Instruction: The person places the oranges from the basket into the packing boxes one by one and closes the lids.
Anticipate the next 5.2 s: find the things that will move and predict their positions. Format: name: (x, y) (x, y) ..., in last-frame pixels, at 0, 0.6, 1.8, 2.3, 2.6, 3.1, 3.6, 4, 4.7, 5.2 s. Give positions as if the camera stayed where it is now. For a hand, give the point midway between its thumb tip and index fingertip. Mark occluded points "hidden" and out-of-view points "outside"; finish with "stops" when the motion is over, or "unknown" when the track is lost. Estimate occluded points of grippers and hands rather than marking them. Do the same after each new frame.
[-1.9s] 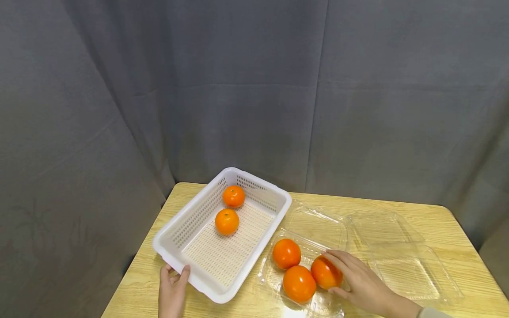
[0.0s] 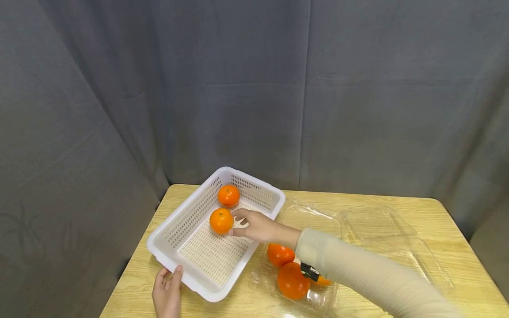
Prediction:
orange: (221, 221) (221, 221) (217, 225) (217, 226) (215, 228) (213, 231) (214, 224) (218, 216) (256, 214) (292, 226)
right hand: (232, 219) (213, 203) (218, 210) (219, 213) (219, 214) (215, 216) (215, 210) (220, 203) (255, 202) (289, 214)

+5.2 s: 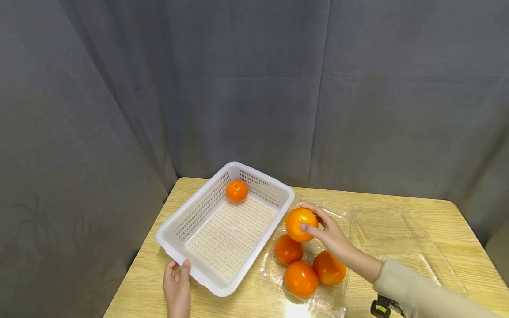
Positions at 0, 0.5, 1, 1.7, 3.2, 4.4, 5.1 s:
orange: (301, 224) (352, 238) (381, 248) (401, 259) (406, 262) stops
right hand: (299, 212) (345, 223) (373, 230) (395, 239) (396, 230) (295, 200) (261, 196)

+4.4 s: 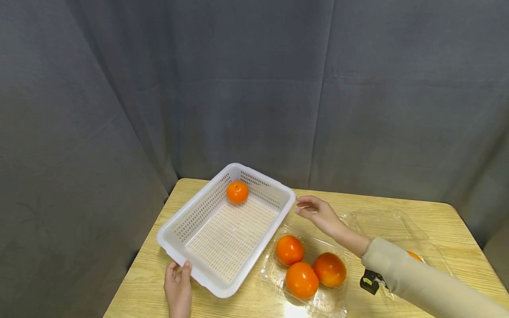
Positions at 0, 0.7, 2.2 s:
right hand: (295, 201) (261, 197) (242, 184)

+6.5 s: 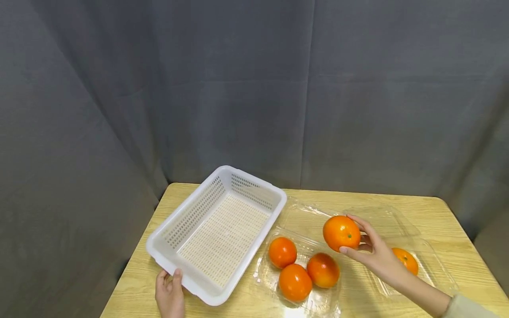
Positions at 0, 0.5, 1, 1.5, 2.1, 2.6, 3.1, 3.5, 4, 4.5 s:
orange: (341, 233) (380, 234) (410, 241) (430, 250) (437, 266) (429, 272) stops
right hand: (340, 227) (378, 227) (409, 232) (428, 241) (432, 255) (420, 261) (419, 261) (418, 258) (400, 266) (385, 266)

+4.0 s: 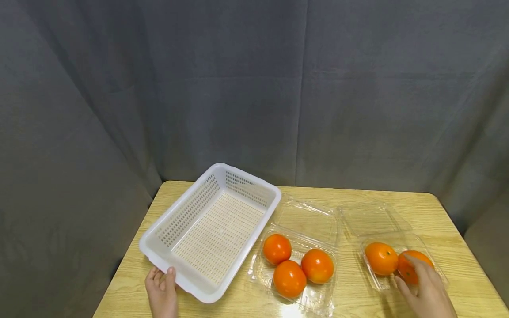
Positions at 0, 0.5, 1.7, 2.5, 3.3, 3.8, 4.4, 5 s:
left hand: (169, 260) (169, 262) (244, 295) (257, 278) (257, 272) stops
right hand: (392, 261) (378, 261) (354, 253) (336, 244) (314, 219) (315, 205) (312, 204) (320, 194)

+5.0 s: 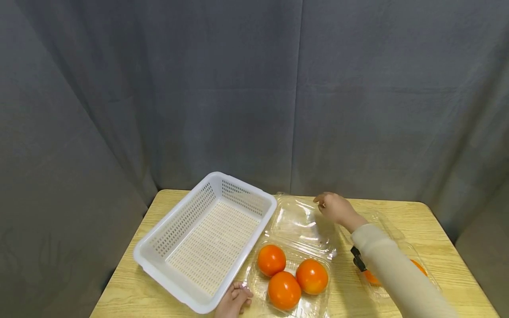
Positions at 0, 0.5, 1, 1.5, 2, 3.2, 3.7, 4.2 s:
clear plastic clamshell box with three fruits: (291, 263) (297, 261) (301, 259) (302, 263) (299, 273) stops
right hand: (315, 202) (321, 198) (324, 198) (328, 207) (323, 239) (304, 306) stops

